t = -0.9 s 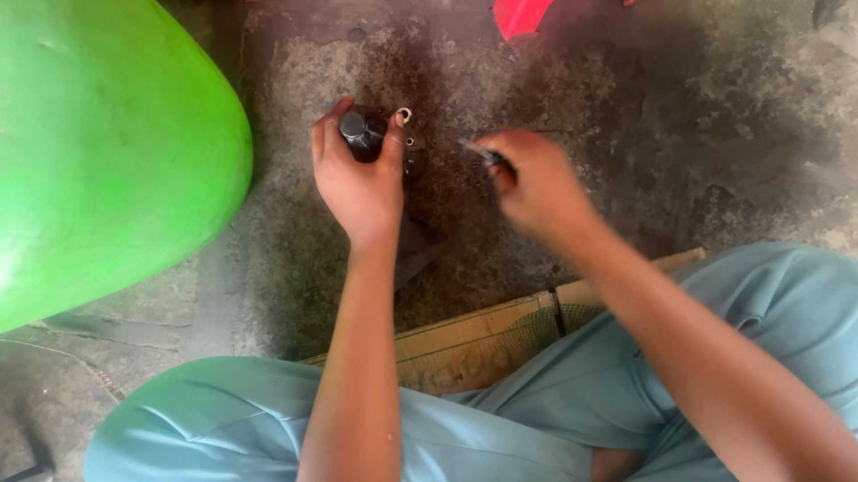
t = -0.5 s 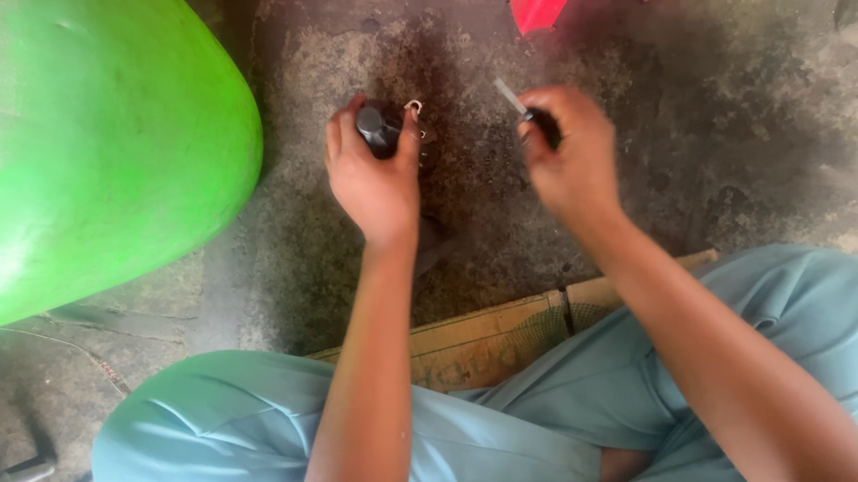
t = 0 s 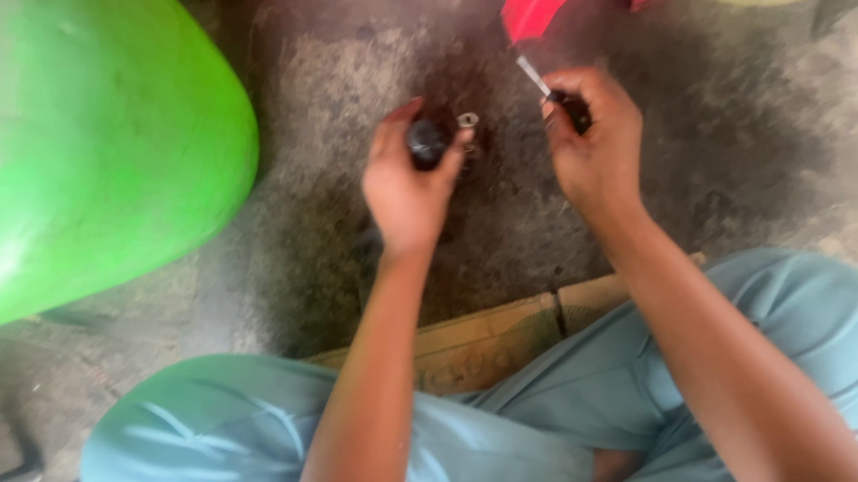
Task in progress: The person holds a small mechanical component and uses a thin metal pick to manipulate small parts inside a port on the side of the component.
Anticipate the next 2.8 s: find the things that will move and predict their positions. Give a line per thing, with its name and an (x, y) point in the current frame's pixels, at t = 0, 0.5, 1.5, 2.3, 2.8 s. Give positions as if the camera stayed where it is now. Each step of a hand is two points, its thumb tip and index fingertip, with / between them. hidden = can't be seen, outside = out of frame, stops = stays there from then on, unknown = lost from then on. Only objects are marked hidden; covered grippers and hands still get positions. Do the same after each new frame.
dark cylindrical mechanical component: (432, 145) (414, 142) (418, 157) stops
thin metal pick with black handle: (556, 96) (498, 159) (481, 185) stops
left hand: (466, 134)/(415, 104) (434, 121)/(366, 69) (454, 140)/(409, 145) (440, 143)/(429, 147) (440, 144)/(429, 150)
right hand: (546, 104)/(549, 86) (497, 165)/(502, 156) (478, 194)/(485, 186) stops

